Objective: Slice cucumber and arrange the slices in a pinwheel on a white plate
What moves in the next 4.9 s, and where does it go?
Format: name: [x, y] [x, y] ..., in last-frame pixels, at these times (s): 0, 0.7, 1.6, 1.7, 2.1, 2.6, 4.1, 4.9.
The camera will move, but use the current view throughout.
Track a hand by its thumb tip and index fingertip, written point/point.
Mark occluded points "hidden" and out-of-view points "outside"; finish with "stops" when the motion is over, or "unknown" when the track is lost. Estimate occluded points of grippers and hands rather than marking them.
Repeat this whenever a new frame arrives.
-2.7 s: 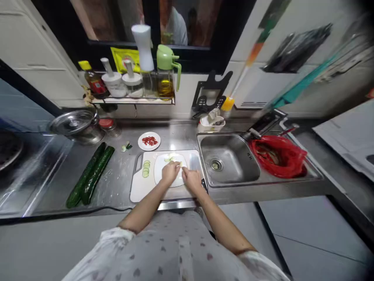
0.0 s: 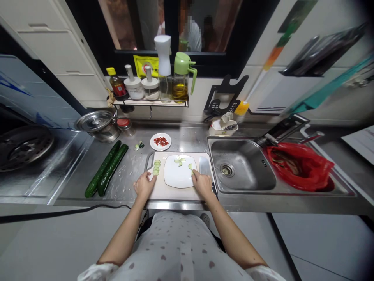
thin cucumber slice: [155, 173] [155, 172] [163, 171] [168, 172] [176, 172] [177, 174] [187, 167] [190, 167]
left hand: [155, 175]/[150, 175] [156, 173]/[152, 173] [163, 170]/[160, 169] [168, 171]/[165, 169] [172, 168]/[173, 171] [177, 174]/[175, 167] [187, 168]/[183, 165] [189, 171]/[188, 169]
right hand: [194, 175]/[193, 171] [193, 175]/[192, 172] [186, 172]/[185, 167] [180, 172]/[179, 166] [179, 170]/[178, 170] [179, 175]/[179, 176] [189, 166]/[191, 167] [192, 169]/[193, 168]

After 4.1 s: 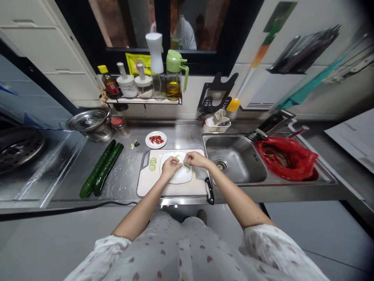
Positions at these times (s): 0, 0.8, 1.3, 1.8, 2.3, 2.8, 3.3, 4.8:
left hand: [183, 164]/[178, 162] [185, 167]/[184, 165] stops
right hand: [184, 161]/[186, 163] [188, 165]/[188, 164] [188, 163]/[190, 162] [190, 167]/[189, 166] stops

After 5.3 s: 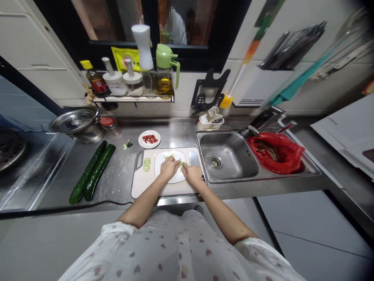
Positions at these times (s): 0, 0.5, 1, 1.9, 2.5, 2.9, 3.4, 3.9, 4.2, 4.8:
thin cucumber slice: [146, 168] [146, 168] [146, 168] [146, 168] [146, 168] [146, 167] [146, 168] [155, 168] [165, 171] [167, 171]
left hand: [179, 163]/[181, 162] [178, 164]/[180, 161] [177, 168]/[181, 166] [174, 171]/[177, 168] [144, 173]/[144, 171] [147, 168]/[142, 169] [145, 169]/[144, 168] [154, 166]/[151, 166] [165, 170]/[162, 168] [166, 165]/[168, 173]
right hand: [183, 168]/[183, 164] [182, 168]/[182, 165] [184, 167]/[184, 165] [184, 170]/[185, 166] [184, 175]/[184, 172] [185, 174]/[184, 171] [184, 174]/[184, 171] [177, 170]/[176, 168] [167, 168]/[165, 166] [170, 169]/[167, 171]

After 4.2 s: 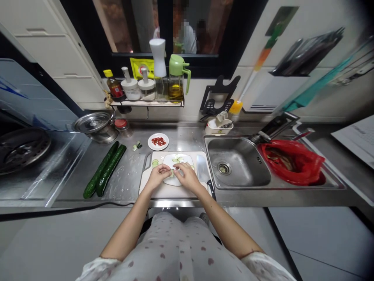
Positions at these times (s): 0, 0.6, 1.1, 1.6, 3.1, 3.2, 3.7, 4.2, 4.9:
left hand: [173, 172]/[169, 169] [174, 167]/[176, 175] [175, 173]/[172, 170] [176, 177]/[174, 172] stops
right hand: [175, 170]/[172, 168] [177, 172]/[175, 173] [178, 174]/[177, 176] [179, 178]/[177, 180] [178, 181]/[178, 182] [178, 182]/[178, 182] [178, 182]/[178, 182] [177, 182]/[178, 181] [177, 180]/[177, 179]

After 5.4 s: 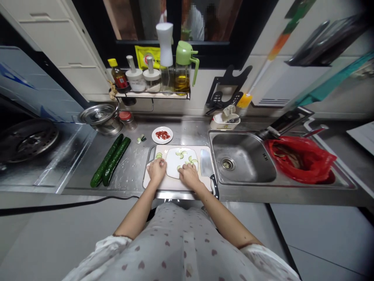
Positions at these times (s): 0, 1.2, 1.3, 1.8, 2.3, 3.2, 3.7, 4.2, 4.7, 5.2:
thin cucumber slice: [158, 158] [162, 159] [166, 159] [176, 159] [178, 159] [181, 160] [181, 161] [181, 164] [180, 167] [179, 169]
left hand: [165, 162]/[164, 161] [162, 159]/[161, 157] [164, 158]/[163, 156] [176, 161]/[173, 157] [175, 155]/[179, 160] [181, 162]/[179, 153] [181, 161]/[178, 156] [180, 164]/[177, 162] [177, 168]/[175, 167] [176, 171]/[177, 170]
right hand: [181, 173]/[180, 172] [185, 170]/[183, 169] [185, 168]/[182, 167] [180, 160]/[178, 157] [182, 159]/[179, 159] [183, 161]/[183, 162] [184, 161]/[184, 163] [184, 163]/[183, 164] [183, 166]/[181, 167] [183, 169]/[181, 170]

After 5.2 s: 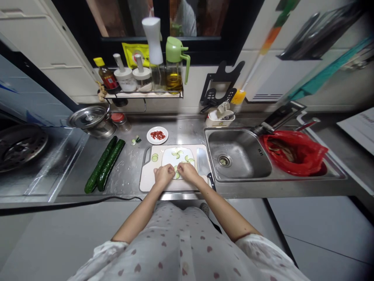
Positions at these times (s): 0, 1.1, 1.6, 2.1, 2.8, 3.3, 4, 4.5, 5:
left hand: [173, 172]/[174, 171] [174, 172]/[173, 171] [175, 170]/[173, 171] [175, 171]/[172, 171] [175, 171]/[173, 171] [175, 171]/[172, 171] [169, 173]/[173, 175] [160, 173]/[164, 172] [154, 160]/[151, 158]
right hand: [180, 169]/[178, 170] [181, 170]/[179, 168] [183, 167]/[182, 165] [183, 170]/[184, 168] [183, 168]/[184, 168] [181, 170]/[179, 171] [183, 171]/[181, 172] [193, 174]/[191, 174] [195, 173]/[193, 173]

